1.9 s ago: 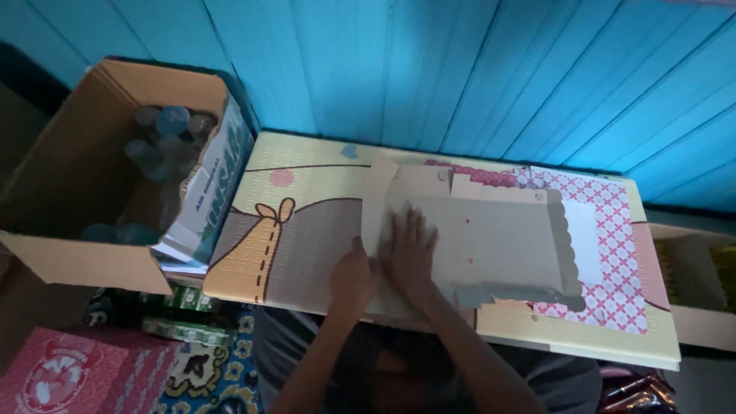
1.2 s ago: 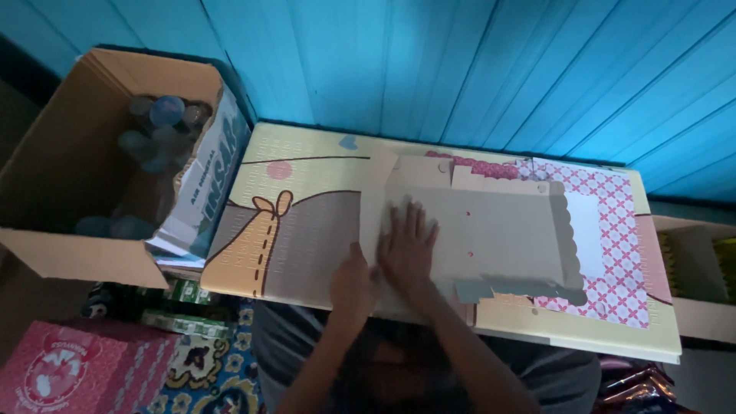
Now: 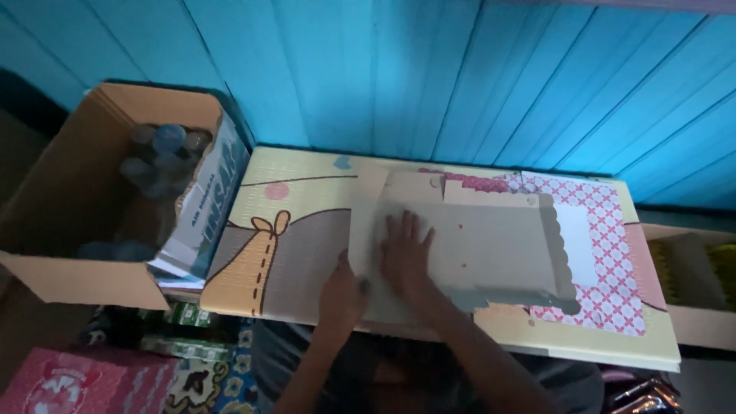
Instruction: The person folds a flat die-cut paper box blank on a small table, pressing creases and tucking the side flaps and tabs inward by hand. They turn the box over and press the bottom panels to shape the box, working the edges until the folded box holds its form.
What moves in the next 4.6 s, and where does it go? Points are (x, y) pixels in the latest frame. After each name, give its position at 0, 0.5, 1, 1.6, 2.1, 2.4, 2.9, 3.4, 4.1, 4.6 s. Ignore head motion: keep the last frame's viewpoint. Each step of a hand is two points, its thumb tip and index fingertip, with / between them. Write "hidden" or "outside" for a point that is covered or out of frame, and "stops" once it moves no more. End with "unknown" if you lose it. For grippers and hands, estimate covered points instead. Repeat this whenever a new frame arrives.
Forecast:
left hand: (363, 282)/(348, 257) (370, 301)/(356, 248) (390, 245)/(368, 205) (393, 250)/(376, 204) (398, 249)/(383, 206) (375, 270)/(382, 263) (372, 270)/(364, 238) (368, 268)/(366, 242) (383, 269)/(377, 237) (379, 274)/(373, 242)
right hand: (384, 242)/(389, 219) (381, 218)/(383, 192) (379, 217)/(381, 194) (380, 220)/(384, 193) (384, 226)/(386, 196) (382, 218)/(387, 189) (383, 221)/(386, 191) (383, 230)/(387, 203) (379, 239)/(386, 209) (381, 237)/(386, 208)

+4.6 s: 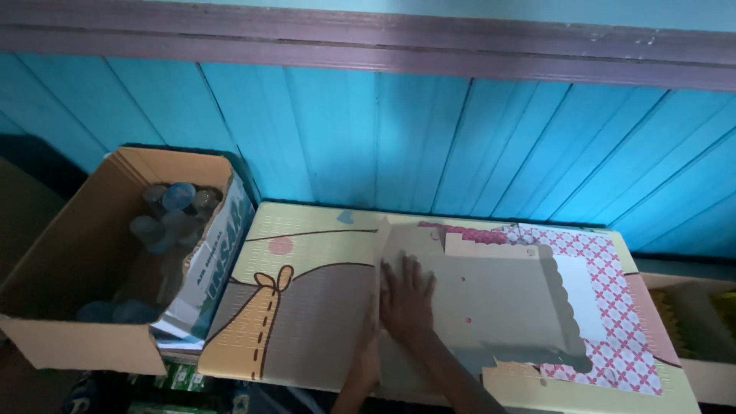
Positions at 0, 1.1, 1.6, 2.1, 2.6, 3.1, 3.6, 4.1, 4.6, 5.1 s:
left hand: (382, 332)/(375, 298) (393, 354)/(386, 305) (393, 357)/(382, 307) (386, 357)/(376, 316) (391, 364)/(383, 322) (397, 367)/(385, 320) (376, 314)/(369, 282) (370, 295)/(357, 268) (407, 305)/(390, 264) (405, 315)/(393, 270)
right hand: (383, 293)/(387, 263) (383, 318)/(389, 285) (386, 317)/(390, 284) (387, 321)/(392, 290) (385, 330)/(393, 294) (388, 331)/(395, 295) (387, 330)/(393, 297) (385, 272)/(386, 247) (389, 274)/(391, 248) (386, 277)/(394, 243)

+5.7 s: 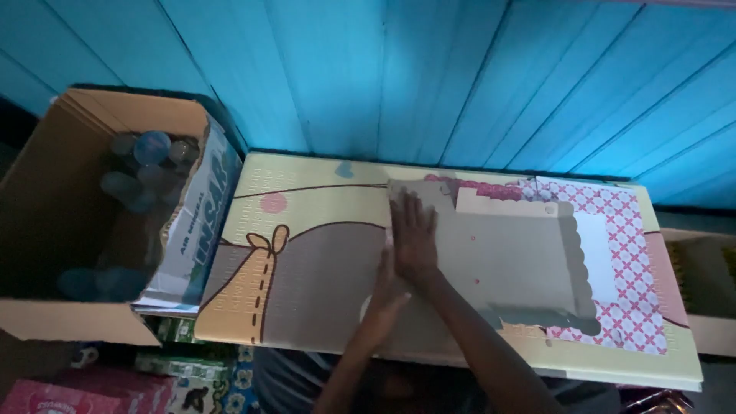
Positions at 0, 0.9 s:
left hand: (404, 298)/(391, 253) (383, 347)/(376, 309)

